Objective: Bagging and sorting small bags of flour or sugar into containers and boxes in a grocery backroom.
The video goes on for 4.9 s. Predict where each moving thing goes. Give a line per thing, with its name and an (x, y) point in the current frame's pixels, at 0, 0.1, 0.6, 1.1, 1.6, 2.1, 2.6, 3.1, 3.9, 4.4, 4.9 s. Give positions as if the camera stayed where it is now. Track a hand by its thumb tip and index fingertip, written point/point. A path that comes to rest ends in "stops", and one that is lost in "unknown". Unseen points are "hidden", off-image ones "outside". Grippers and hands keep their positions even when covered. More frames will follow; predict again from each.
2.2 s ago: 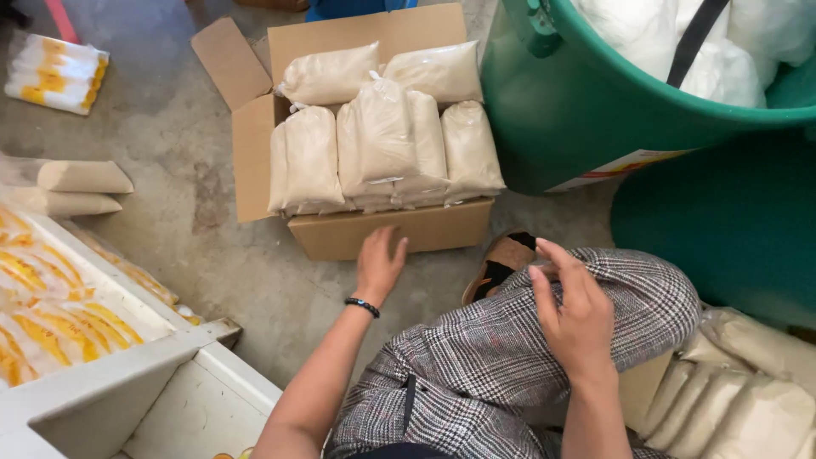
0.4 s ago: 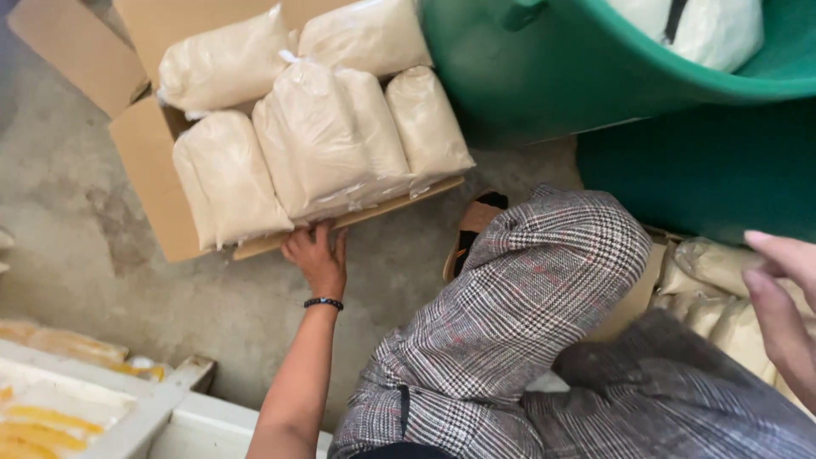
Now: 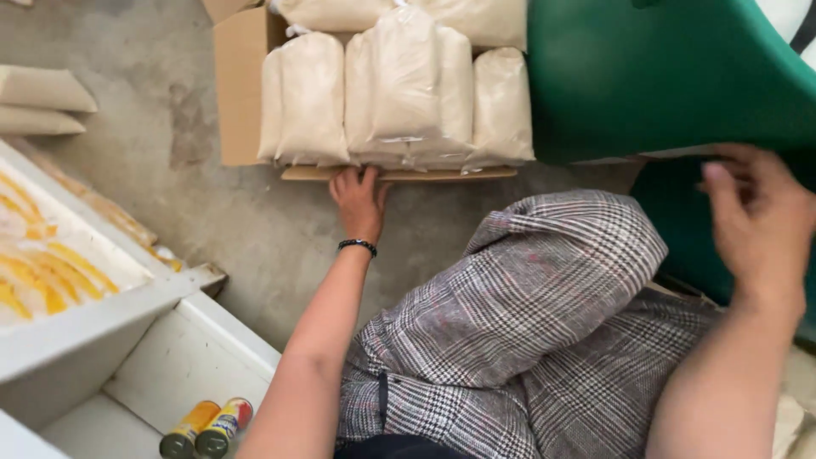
small clear bag of beige sugar: (45, 88) (45, 88) (45, 88) (45, 88) (45, 88) outside outside (2, 183) outside outside (723, 420)
left hand: (389, 186)/(377, 173) (385, 185)/(373, 172) (373, 217)/(370, 201) (150, 252)/(149, 246) outside unknown
right hand: (712, 171)/(722, 161) (639, 169)/(650, 142) (475, 202)/(469, 186) (169, 238)/(160, 219) (162, 162)/(164, 158) (149, 151)/(150, 148) (131, 205)/(114, 180) (129, 278)/(90, 220) outside outside outside

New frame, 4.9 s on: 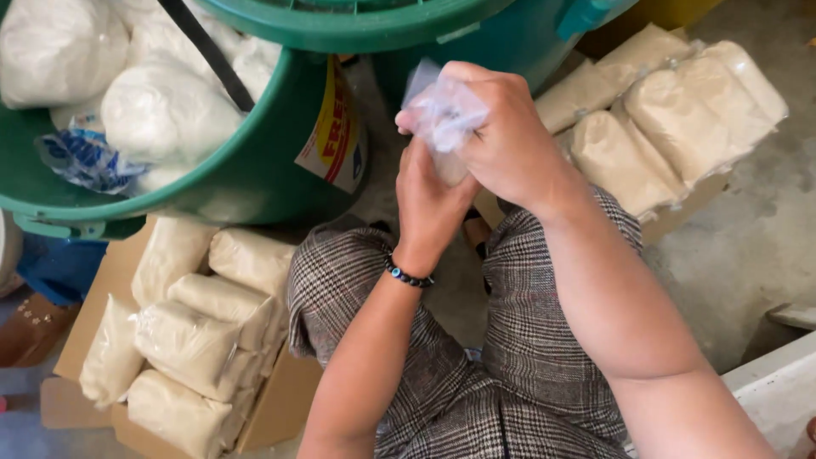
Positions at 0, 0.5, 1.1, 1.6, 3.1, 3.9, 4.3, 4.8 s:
small clear bag of beige sugar: (449, 156) (428, 146) (438, 164) (390, 146) (409, 161) (432, 163) (420, 170) (426, 181)
left hand: (479, 166)/(450, 124) (446, 153)/(426, 131) (404, 156)/(420, 133) (241, 152)/(300, 136) (290, 143)/(369, 140) (417, 151)/(410, 134) (358, 139)/(398, 145) (395, 145)/(410, 156)
right hand: (421, 126)/(402, 112) (353, 179)/(342, 166) (326, 223)/(331, 222) (425, 114)/(400, 90) (444, 143)/(439, 88) (353, 244)/(356, 237) (387, 190)/(384, 126) (405, 186)/(384, 171)

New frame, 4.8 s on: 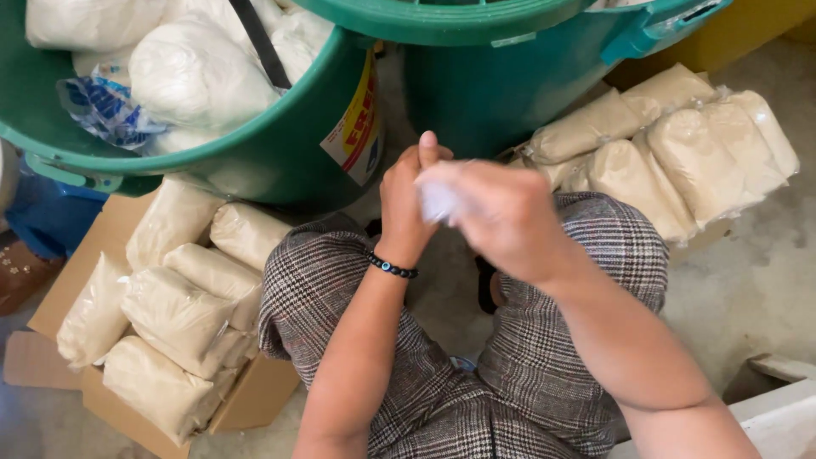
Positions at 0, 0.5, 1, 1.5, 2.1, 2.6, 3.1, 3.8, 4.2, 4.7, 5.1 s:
small clear bag of beige sugar: (433, 191) (456, 186) (461, 190) (517, 200) (433, 193) (441, 193) (454, 196) (457, 191) (457, 193) (447, 187) (438, 179)
left hand: (431, 150)/(442, 164) (459, 176)/(449, 172) (470, 176)/(462, 163) (429, 248)/(429, 234) (441, 193)/(443, 180) (452, 165)/(453, 150) (441, 167)/(444, 154) (438, 163)/(438, 146) (441, 164)/(443, 153) (430, 158)/(432, 148) (426, 152)/(430, 136)
right hand: (451, 195)/(434, 176) (478, 209)/(442, 171) (511, 159)/(515, 166) (455, 263)/(457, 288) (459, 193)/(458, 180) (472, 135)/(468, 160) (460, 153)/(457, 160) (466, 165)/(458, 140) (459, 157)/(461, 158) (450, 159)/(455, 153) (446, 168)/(454, 146)

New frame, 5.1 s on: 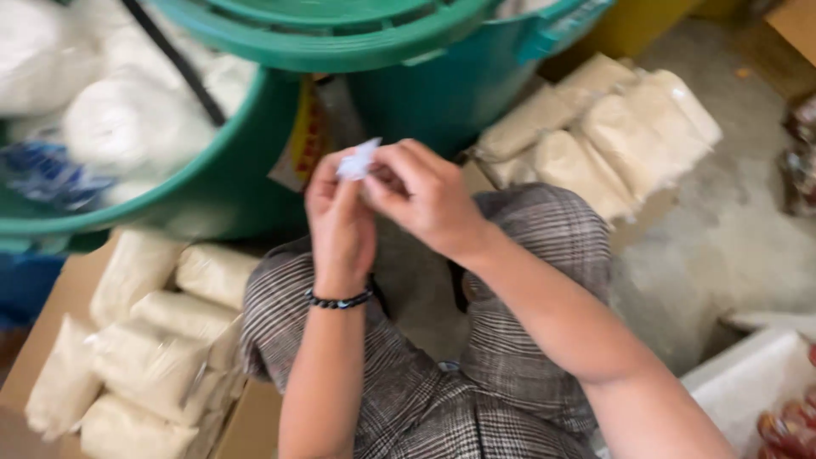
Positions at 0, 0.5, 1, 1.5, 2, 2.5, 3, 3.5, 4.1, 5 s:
small clear bag of beige sugar: (367, 194) (387, 193) (384, 204) (386, 199) (393, 200) (391, 219) (397, 240) (385, 212) (394, 190) (391, 148)
left hand: (354, 169)/(355, 153) (370, 165)/(369, 154) (369, 178)/(367, 170) (376, 177)/(375, 169) (379, 171)/(368, 172) (385, 180)/(372, 165) (380, 174)/(391, 171) (321, 161)/(338, 156) (380, 185)/(354, 147) (413, 189)/(367, 142)
right hand: (368, 183)/(371, 161) (374, 164)/(384, 148) (383, 168)/(382, 158) (392, 168)/(383, 159) (381, 161)/(379, 149) (387, 158)/(387, 148) (383, 160)/(382, 152) (391, 264)/(373, 169) (401, 213)/(408, 181) (431, 186)/(424, 154)

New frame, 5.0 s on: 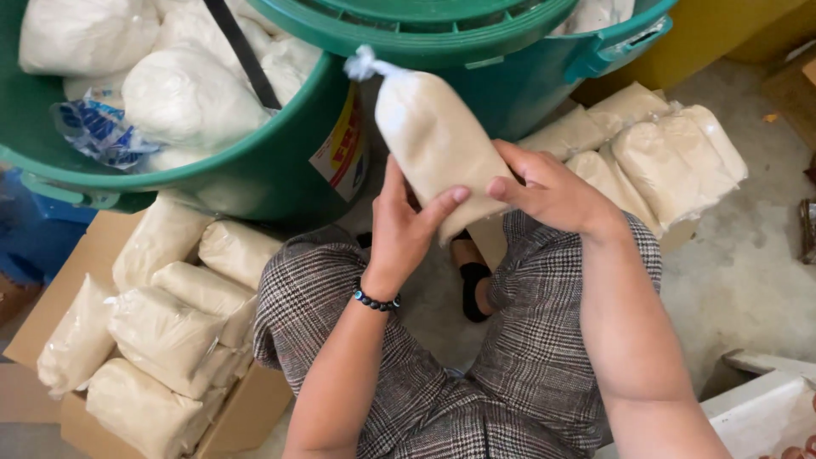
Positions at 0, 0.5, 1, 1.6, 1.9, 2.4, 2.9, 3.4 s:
small clear bag of beige sugar: (441, 150) (442, 161) (436, 183) (374, 205) (417, 209) (601, 257) (630, 202) (645, 171)
left hand: (460, 190)/(420, 143) (452, 194)/(418, 151) (443, 187)/(417, 155) (361, 208)/(356, 178) (344, 202)/(379, 163) (590, 218)/(581, 208) (626, 175)/(589, 178) (653, 170)/(615, 155)
right hand: (477, 189)/(471, 160) (450, 170)/(446, 149) (441, 171)/(448, 147) (397, 208)/(419, 146) (457, 255)/(475, 192) (630, 284)/(621, 262) (643, 237)/(670, 224) (657, 219)/(704, 199)

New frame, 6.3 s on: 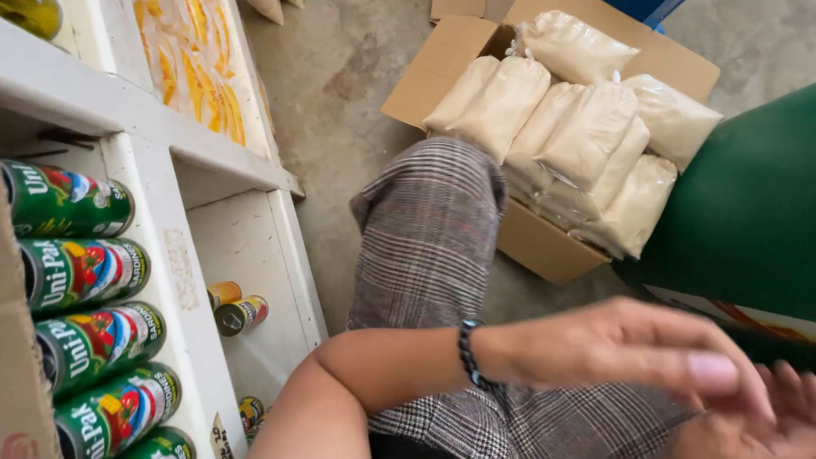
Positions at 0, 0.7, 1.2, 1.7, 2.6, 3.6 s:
small clear bag of beige sugar: (296, 3) (296, 3) (296, 3) (296, 3) (300, 7) (342, 147)
left hand: (696, 366)/(709, 397) (293, 45)/(287, 41) (291, 59)/(285, 66) (279, 40)/(277, 49) outside (319, 45)/(321, 42)
right hand: (739, 369)/(775, 362) (466, 147)/(467, 129) (367, 80)/(365, 69) (322, 42)/(317, 37) outside (350, 129)/(346, 126)

